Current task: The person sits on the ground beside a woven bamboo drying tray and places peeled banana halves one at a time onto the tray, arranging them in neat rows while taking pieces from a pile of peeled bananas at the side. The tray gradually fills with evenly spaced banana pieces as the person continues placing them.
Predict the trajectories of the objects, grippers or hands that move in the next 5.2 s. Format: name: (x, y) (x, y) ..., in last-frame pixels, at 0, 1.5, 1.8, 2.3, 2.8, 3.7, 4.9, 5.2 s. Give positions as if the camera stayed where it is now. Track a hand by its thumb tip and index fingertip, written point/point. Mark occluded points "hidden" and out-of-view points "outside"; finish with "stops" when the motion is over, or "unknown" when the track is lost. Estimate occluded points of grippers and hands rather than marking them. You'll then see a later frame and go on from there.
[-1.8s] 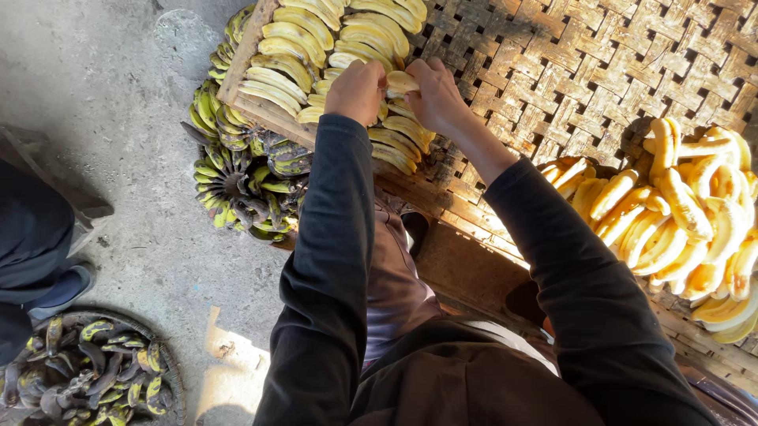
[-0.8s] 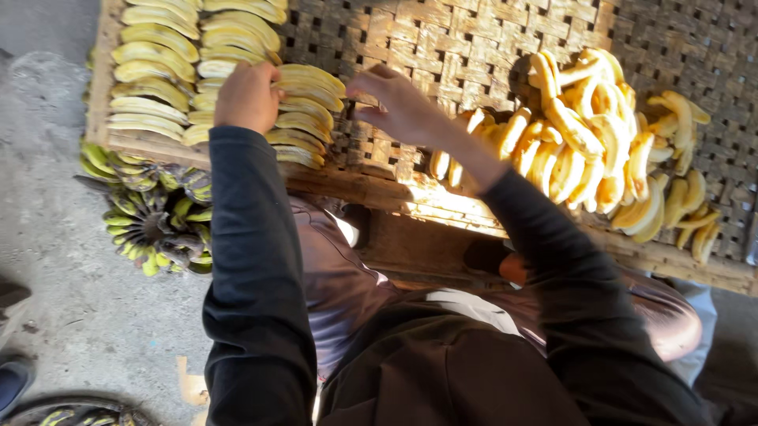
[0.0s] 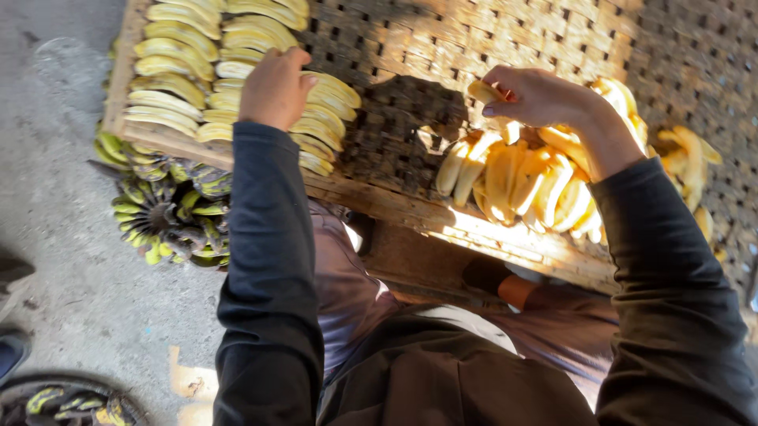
peeled banana half: (488, 93) (339, 50) (334, 49) (334, 49) (334, 49) (334, 49) hidden hidden
peeled banana half: (471, 166) (471, 166) (471, 166) (465, 186) (336, 12) outside (344, 21) (344, 21)
left hand: (312, 80)/(301, 61) (325, 62)/(320, 35) (338, 75)/(330, 46) (352, 83)/(346, 58) (328, 86)/(315, 50) (322, 73)/(299, 33) (343, 70)/(322, 31) (337, 70)/(323, 35)
right hand: (484, 113)/(484, 86) (366, 57)/(362, 45) (478, 177)/(466, 132) (470, 199)/(457, 182) (345, 37)/outside outside (462, 180)/(443, 151) (530, 211)/(505, 178)

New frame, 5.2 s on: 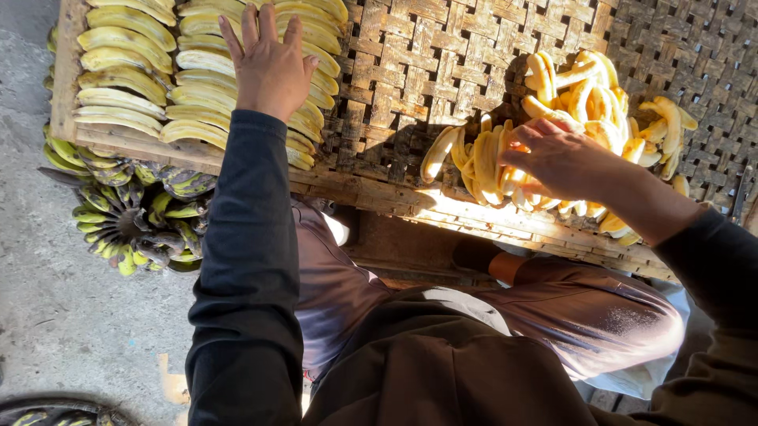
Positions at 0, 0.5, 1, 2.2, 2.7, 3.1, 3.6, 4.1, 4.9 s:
peeled banana half: (521, 160) (471, 90) outside outside stops
peeled banana half: hidden hidden hidden hidden (482, 166) (449, 104) outside outside outside
left hand: (311, 55)/(292, 16) (312, 54)/(291, 4) (322, 37)/outside (330, 24)/outside (360, 68)/(342, 23) (352, 46)/outside (336, 19)/outside (340, 28)/outside (389, 76)/(374, 28)
right hand: (521, 192)/(495, 160) (469, 107)/(464, 78) outside outside (497, 194)/(468, 185) (450, 109)/(441, 97) outside unknown

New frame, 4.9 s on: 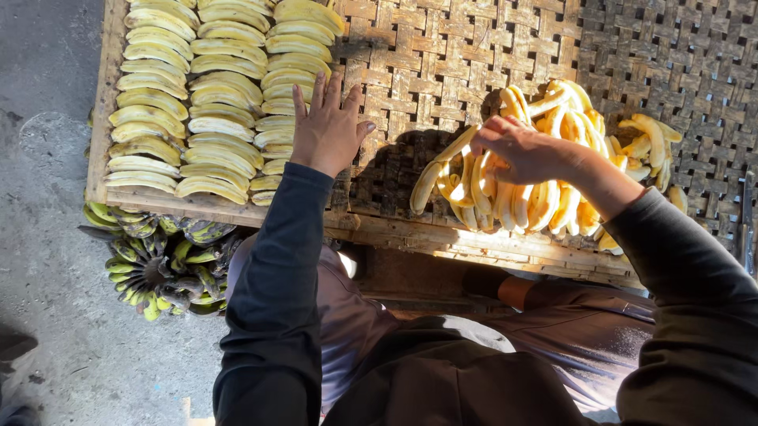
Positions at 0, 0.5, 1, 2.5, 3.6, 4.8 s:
peeled banana half: hidden (524, 187) (479, 122) outside outside outside
left hand: (370, 123)/(354, 84) (365, 118)/(350, 82) (372, 122)/(356, 81) (345, 100)/(325, 61) (340, 109)/(324, 70) (354, 117)/(339, 79)
right hand: (485, 172)/(471, 151) (529, 212)/(501, 199) (471, 139)/(467, 121) (300, 3)/outside (487, 81)/(473, 57) (484, 225)/(465, 204)

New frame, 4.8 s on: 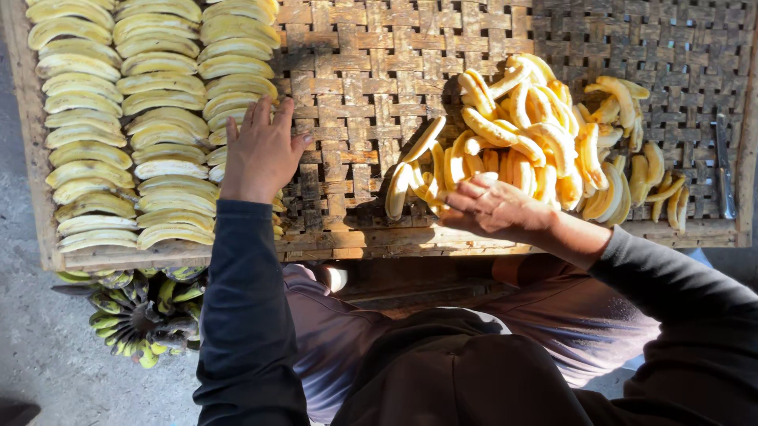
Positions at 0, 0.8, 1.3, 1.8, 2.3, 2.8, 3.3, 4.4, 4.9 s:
peeled banana half: (476, 189) outside outside outside stops
peeled banana half: hidden hidden hidden (461, 85) (474, 85) outside outside outside outside
left hand: (309, 136)/(284, 97) (287, 121)/(252, 84) (278, 122)/(247, 88) (273, 124)/(244, 84) (291, 133)/(265, 96) (286, 127)/(253, 87) (271, 124)/(239, 84) stops
right hand: (464, 220)/(441, 202) outside outside outside (462, 97)/(483, 80) outside outside outside outside

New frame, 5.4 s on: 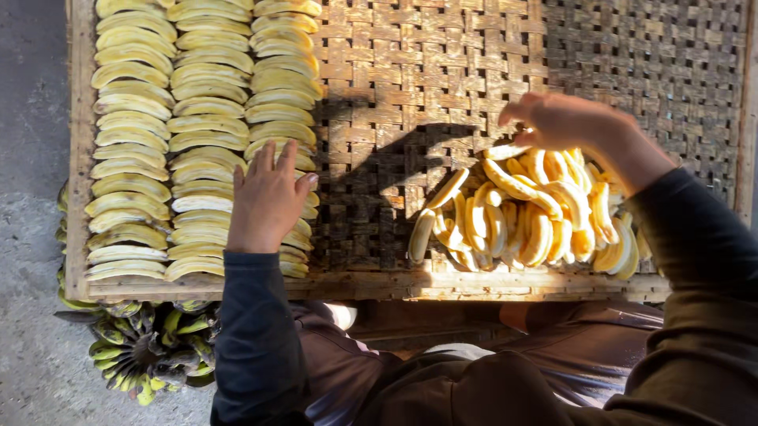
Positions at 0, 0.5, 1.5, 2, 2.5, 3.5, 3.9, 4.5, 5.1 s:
peeled banana half: (507, 150) (495, 118) outside outside outside stops
peeled banana half: hidden hidden hidden hidden hidden (402, 23) outside outside outside
left hand: (313, 174)/(290, 138) (322, 173)/(298, 138) (306, 165)/(277, 132) (305, 165)/(279, 133) (308, 166)/(283, 130) (303, 166)/(274, 132) (297, 165)/(269, 131) stops
right hand: (506, 143)/(493, 117) (500, 137)/(489, 108) outside outside (347, 51)/(341, 26) (398, 42)/(397, 11) outside outside outside

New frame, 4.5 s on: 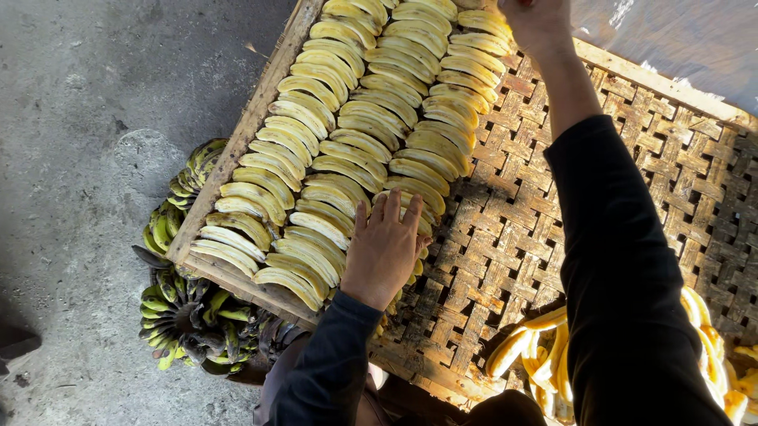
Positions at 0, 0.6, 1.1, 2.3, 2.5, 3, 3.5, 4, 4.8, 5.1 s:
peeled banana half: (508, 353) (508, 353) (508, 353) (508, 353) (508, 353) (496, 366) (403, 364) (431, 394) outside outside
thin peeled banana slice: (546, 319) (546, 319) (546, 319) (546, 319) (546, 319) (546, 319) (546, 319) (546, 319) (546, 318) (511, 303)
left hand: (428, 237)/(414, 196) (426, 234)/(412, 196) (427, 234)/(414, 195) (425, 236)/(411, 192) (413, 240)/(398, 196) (380, 294)/(367, 257) (386, 380)/(383, 366) (401, 375)/(398, 355) (475, 354)/(475, 338) (407, 336)/(411, 322)
right hand: (495, 2)/outside (482, 40)/(491, 15) (494, 23)/(496, 11) unknown

